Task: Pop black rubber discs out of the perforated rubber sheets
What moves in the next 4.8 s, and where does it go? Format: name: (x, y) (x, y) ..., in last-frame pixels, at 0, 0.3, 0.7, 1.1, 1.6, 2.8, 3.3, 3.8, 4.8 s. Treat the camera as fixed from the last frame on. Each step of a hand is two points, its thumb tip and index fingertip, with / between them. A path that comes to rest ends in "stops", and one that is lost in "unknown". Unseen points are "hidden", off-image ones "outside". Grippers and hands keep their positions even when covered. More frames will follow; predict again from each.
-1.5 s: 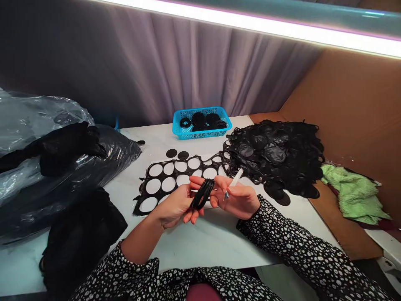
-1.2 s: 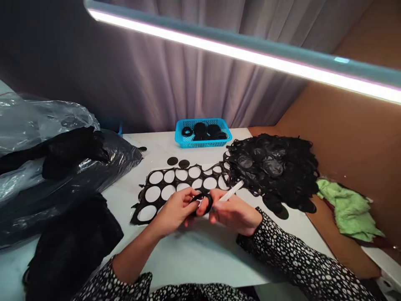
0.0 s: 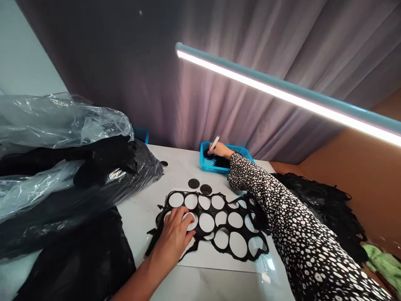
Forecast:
white pen-shaped tool: (214, 144) (222, 171) (317, 187) (366, 198) (255, 215) (274, 197) (323, 204) (296, 233) (289, 203)
black rubber sheet with empty holes: (212, 222) (209, 223) (254, 212) (269, 207) hidden hidden hidden hidden hidden
black rubber sheet with discs: (103, 159) (103, 159) (103, 159) (103, 159) (103, 159) (95, 164) (144, 162) (210, 227) (179, 219)
left hand: (190, 232)/(195, 226) (191, 227)/(193, 231) (192, 219)/(194, 206) (209, 182)/(206, 176) (202, 173)/(200, 171) (87, 151)/(69, 150) (131, 123)/(111, 122) (253, 225)/(209, 195) (199, 165)/(191, 163)
right hand: (208, 152)/(210, 152) (211, 189)/(213, 188) (278, 200)/(280, 200) (345, 193)/(350, 199) (246, 199)/(241, 204) (268, 190)/(275, 194) (305, 181)/(304, 191) (271, 233)/(243, 233) (273, 188)/(283, 190)

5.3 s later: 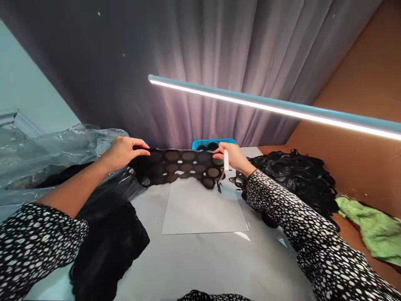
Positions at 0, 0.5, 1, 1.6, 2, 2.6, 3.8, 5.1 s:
white pen-shaped tool: (226, 162) (256, 230) (268, 190) (252, 209) (251, 210) (251, 209) (244, 189) (238, 176)
black rubber sheet with discs: (179, 166) (194, 199) (194, 202) stops
left hand: (150, 151)/(149, 150) (158, 220)/(168, 219) (202, 214)/(206, 208) (226, 240)/(236, 225) (226, 240)/(236, 225) (226, 239)/(236, 225) (227, 222)/(229, 205) (225, 204)/(225, 191)
right hand: (212, 156)/(226, 155) (241, 219)/(251, 225) (249, 183)/(239, 191) (237, 215)/(244, 219) (237, 216)/(244, 220) (238, 217)/(244, 220) (231, 198)/(237, 200) (226, 184)/(231, 185)

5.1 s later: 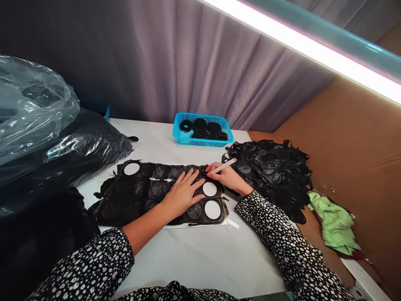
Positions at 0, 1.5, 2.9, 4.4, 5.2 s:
white pen-shaped tool: (223, 166) (206, 168) (212, 187) (213, 211) (207, 230)
left hand: (204, 196)/(205, 181) (192, 200)/(192, 183) (189, 222)/(193, 202) (185, 250)/(197, 227) (183, 246)/(196, 227)
right hand: (208, 174)/(213, 176) (193, 177)/(200, 178) (196, 195)/(202, 199) (197, 220)/(200, 224) (203, 209)/(199, 211)

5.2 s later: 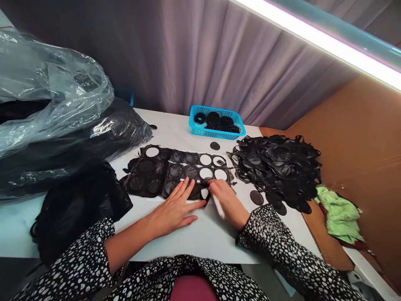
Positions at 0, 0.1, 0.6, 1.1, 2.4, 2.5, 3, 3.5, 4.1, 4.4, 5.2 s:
white pen-shaped tool: (217, 205) (234, 173) (205, 171) (204, 169) (203, 153) (203, 154) (213, 143) (223, 133) (188, 152) (187, 153) (211, 143)
left hand: (195, 217)/(207, 202) (195, 217)/(207, 203) (186, 201)/(190, 183) (186, 203)/(190, 184) (189, 183)/(189, 167) (189, 183)/(190, 167) (188, 183)/(190, 168) (183, 182)/(181, 163) (175, 182)/(175, 167) stops
right hand: (215, 188)/(210, 190) (228, 170)/(225, 172) (192, 174)/(192, 177) (191, 176)/(196, 180) (191, 161)/(193, 164) (191, 161)/(193, 164) (195, 155)/(193, 159) (211, 135)/(213, 138) (176, 160)/(179, 163) (176, 161)/(178, 163) (204, 142)/(203, 145)

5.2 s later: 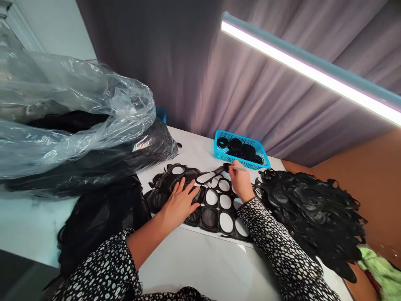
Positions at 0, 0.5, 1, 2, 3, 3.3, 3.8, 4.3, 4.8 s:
white pen-shaped tool: (240, 169) (363, 204) (219, 194) (225, 212) (221, 178) (219, 179) (220, 179) (222, 185) (224, 182)
left hand: (197, 202)/(201, 188) (199, 195)/(199, 183) (194, 189)/(199, 180) (194, 190)/(198, 184) (197, 184)/(198, 184) stops
right hand: (232, 167)/(231, 170) (327, 192)/(330, 199) (207, 188)/(202, 186) (211, 197)/(207, 197) (207, 180)/(205, 183) (205, 181)/(204, 184) (205, 182)/(203, 184) (204, 184)/(203, 186) (206, 180)/(206, 183)

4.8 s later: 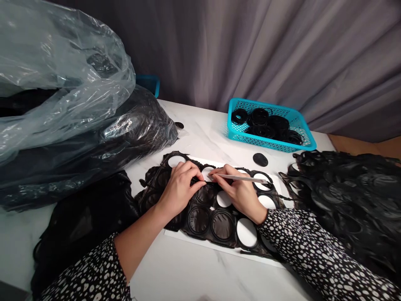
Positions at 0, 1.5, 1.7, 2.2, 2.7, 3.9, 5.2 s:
white pen-shaped tool: (241, 178) hidden (214, 149) (304, 158) (256, 231) (228, 225) (269, 191)
left hand: (203, 180)/(203, 180) (193, 201)/(194, 180) (192, 200)/(193, 179) (191, 191)/(193, 173) (212, 266)/(222, 241) (203, 262)/(206, 235) (192, 260)/(200, 239)
right hand: (214, 175)/(214, 178) (192, 178)/(191, 181) (206, 150)/(204, 154) (266, 155)/(266, 162) (230, 239)/(241, 246) (209, 224)/(208, 230) (245, 185)/(240, 186)

